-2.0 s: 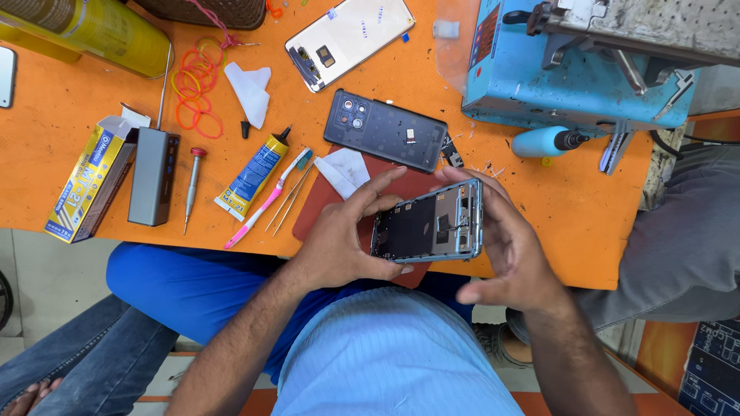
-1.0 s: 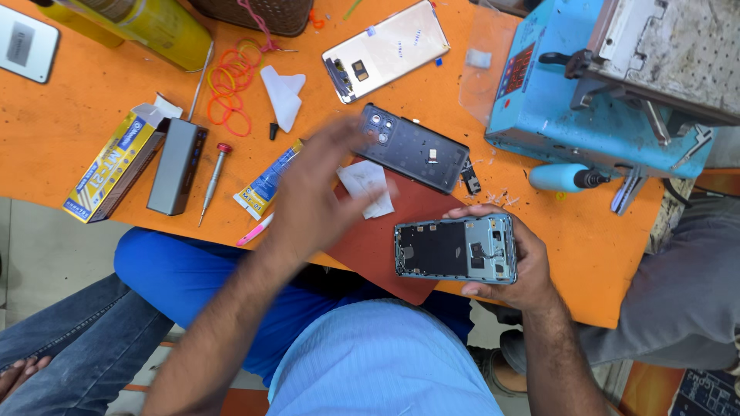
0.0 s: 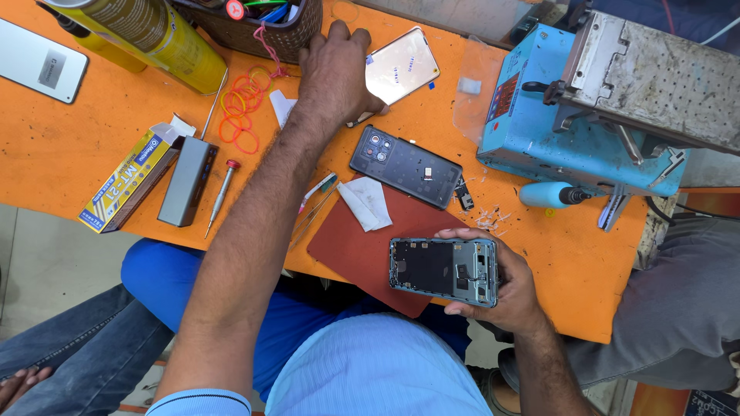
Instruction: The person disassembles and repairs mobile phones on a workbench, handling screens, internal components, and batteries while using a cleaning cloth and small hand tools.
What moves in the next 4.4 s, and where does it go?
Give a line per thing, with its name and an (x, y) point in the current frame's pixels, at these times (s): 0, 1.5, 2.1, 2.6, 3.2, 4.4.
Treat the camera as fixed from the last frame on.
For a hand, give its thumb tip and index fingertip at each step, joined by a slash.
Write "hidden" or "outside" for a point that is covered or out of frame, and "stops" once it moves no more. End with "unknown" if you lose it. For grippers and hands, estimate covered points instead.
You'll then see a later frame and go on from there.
blue phone mid-frame chassis: (444, 269) (461, 278) (429, 270) (444, 282) (457, 288) (452, 282)
copper-backed phone display panel: (386, 73) (477, 185) (565, 276) (574, 257) (574, 219) (609, 228)
left hand: (380, 112)/(362, 46) (410, 185)/(492, 156) (535, 322)/(586, 228) (546, 321)/(603, 216) (547, 278)/(609, 188) (573, 301)/(634, 211)
right hand: (450, 314)/(460, 236) (448, 305)/(463, 244) (446, 294)/(512, 226) (447, 312)/(463, 252) (456, 329)/(480, 260) (453, 322)/(477, 265)

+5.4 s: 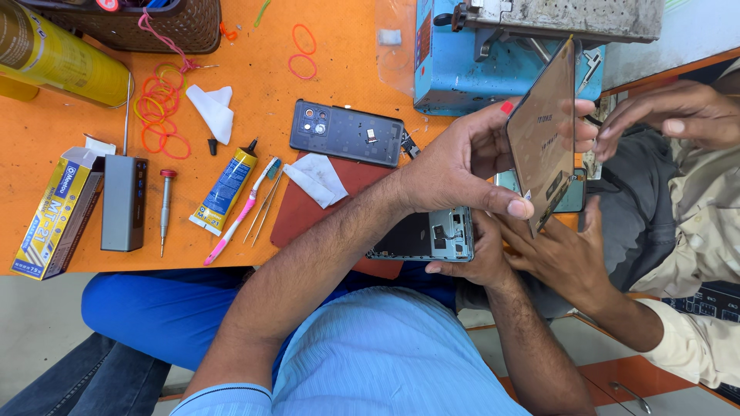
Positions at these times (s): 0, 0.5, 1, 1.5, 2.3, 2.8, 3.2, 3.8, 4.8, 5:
blue phone mid-frame chassis: (421, 236) (422, 235) (422, 237) (419, 238) (411, 234) (412, 236) (410, 236) (410, 232) (398, 232) (400, 232)
copper-backed phone display panel: (542, 136) (545, 139) (558, 147) (618, 277) stops
smudged white cleaning wipe: (316, 179) (316, 179) (316, 179) (316, 179) (316, 179) (316, 179) (316, 179) (313, 190) (273, 129) (273, 129)
left hand: (523, 217)/(555, 114) (526, 219)/(567, 111) (537, 227)/(571, 126) (443, 234)/(461, 107) (322, 268)/(293, 201) (319, 265)/(292, 205) (323, 261)/(303, 209) (329, 228)/(308, 192) (365, 248)/(338, 188) (357, 244)/(332, 187)
right hand: (432, 271)/(444, 211) (432, 269)/(445, 208) (433, 270)/(443, 209) (433, 272)/(438, 203) (427, 269)/(429, 198) (427, 270)/(429, 200) (425, 271)/(427, 200) (426, 268)/(426, 197) (411, 273)/(412, 197) (412, 273)/(413, 197)

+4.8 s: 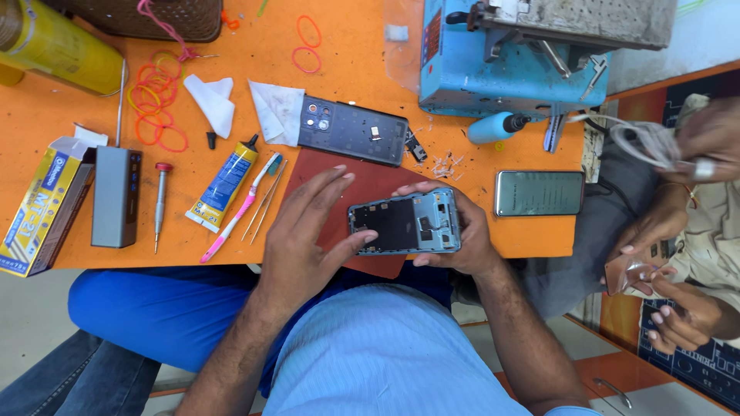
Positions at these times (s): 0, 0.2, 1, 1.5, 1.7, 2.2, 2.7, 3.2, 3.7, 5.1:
left hand: (372, 238)/(348, 176) (364, 234)/(342, 174) (370, 237)/(350, 179) (439, 285)/(425, 219) (458, 302)/(448, 231) (484, 321)/(482, 252) (337, 240)/(323, 200) (339, 246)/(327, 209) (352, 249)/(344, 210) (458, 320)/(461, 280)
right hand: (416, 265)/(419, 189) (417, 265)/(421, 189) (419, 264)/(421, 188) (421, 264)/(421, 187) (416, 262)/(422, 188) (449, 226)/(423, 187) (417, 263)/(418, 188) (415, 264)/(416, 190) (416, 263)/(415, 189) (416, 250)/(418, 187)

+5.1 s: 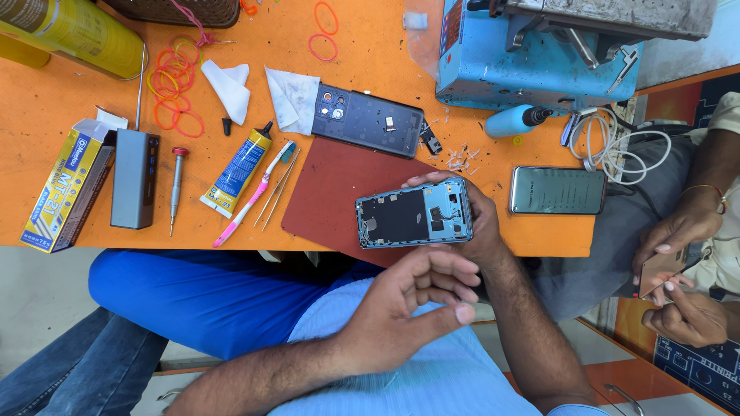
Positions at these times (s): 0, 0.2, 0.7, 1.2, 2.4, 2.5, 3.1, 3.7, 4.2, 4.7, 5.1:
blue phone mid-frame chassis: (414, 215) (412, 215) (412, 215) (412, 216) (415, 230) (414, 228) (425, 227) (409, 220) (423, 217) (403, 220) (401, 219)
copper-backed phone display panel: (666, 269) (666, 269) (666, 269) (666, 269) (666, 269) (666, 269) (623, 200) (578, 191) (361, 180) (313, 172) (330, 179)
dark phone back cover: (368, 120) (368, 120) (368, 120) (361, 127) (343, 139) stops
left hand: (465, 315)/(470, 275) (419, 283)/(422, 247) (373, 170)/(359, 119) (351, 159)/(375, 93) (635, 186)/(696, 32) (642, 186)/(707, 68) (589, 194)/(644, 127) (521, 205)/(559, 153) (310, 217)/(336, 161) (250, 207)/(300, 153) (324, 253)/(311, 172)
right hand: (425, 243)/(429, 178) (432, 251)/(429, 179) (426, 254)/(426, 180) (427, 254)/(429, 183) (429, 258)/(432, 199) (427, 258)/(430, 199) (429, 256)/(433, 185) (423, 260)/(423, 185) (424, 253)/(428, 180) (416, 255)/(417, 181) (420, 256)/(417, 179)

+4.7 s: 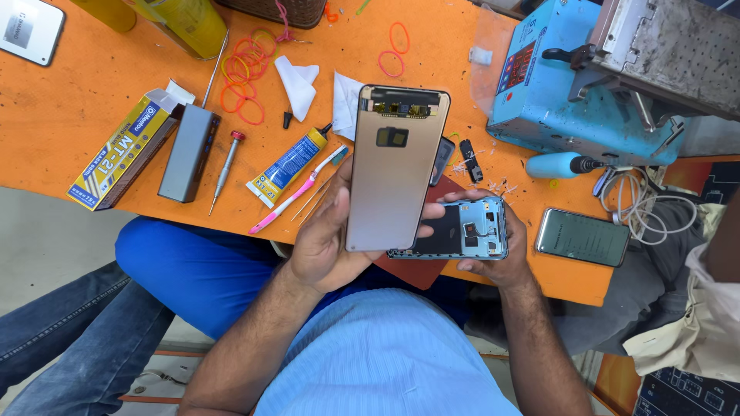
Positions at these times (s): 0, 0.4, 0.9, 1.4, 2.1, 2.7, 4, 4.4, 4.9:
copper-backed phone display panel: (394, 169) (401, 177) (436, 223) (437, 226) (437, 228) (442, 231) (442, 236) stops
left hand: (334, 190)/(383, 148) (390, 247)/(389, 168) (415, 260)/(419, 194) (420, 261)/(427, 200) (419, 263)/(429, 202) (422, 268)/(436, 210) (419, 271)/(439, 216) stops
right hand: (458, 266)/(467, 196) (463, 268)/(469, 194) (456, 268)/(470, 189) (460, 271)/(461, 189) (458, 276)/(457, 192) (459, 279)/(458, 195) (462, 285)/(459, 201) (462, 289)/(459, 203) (459, 293)/(457, 207)

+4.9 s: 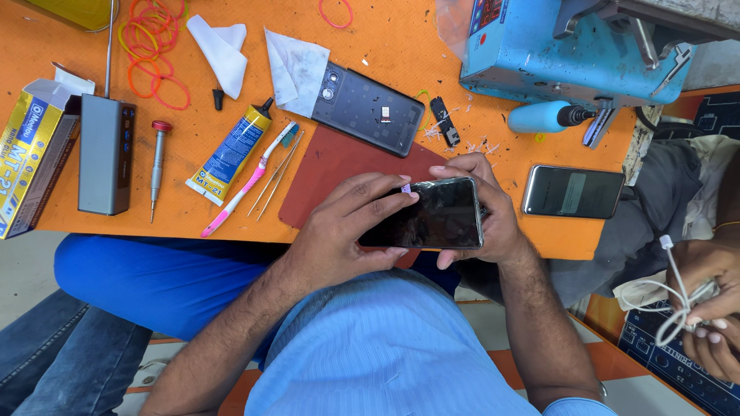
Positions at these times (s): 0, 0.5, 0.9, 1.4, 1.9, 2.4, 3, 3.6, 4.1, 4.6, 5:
blue phone mid-frame chassis: (422, 215) (421, 213) (414, 203) (413, 205) (413, 204) (414, 202) (413, 201) (414, 207) (424, 235) (433, 238) (433, 209)
copper-backed phone display panel: (421, 214) (420, 212) (414, 203) (413, 205) (413, 204) (414, 202) (413, 201) (414, 207) (436, 245) (439, 244) (432, 211)
left hand: (396, 254)/(411, 197) (399, 250)/(410, 194) (392, 235)/(405, 188) (390, 237)/(404, 191) (389, 240)/(404, 189) (392, 243)/(404, 189) (391, 241)/(407, 187) (384, 243)/(405, 191) (400, 266)/(420, 238) (420, 282)/(455, 255) (326, 268)/(273, 174)
right hand: (442, 271)/(436, 175) (437, 266)/(437, 169) (464, 213)/(464, 172) (462, 212)/(463, 176) (460, 208)/(462, 178) (461, 204)/(463, 173) (461, 203)/(462, 170) (462, 214)/(467, 180) (452, 269)/(451, 219) (447, 255)/(440, 230) (457, 244)/(454, 224)

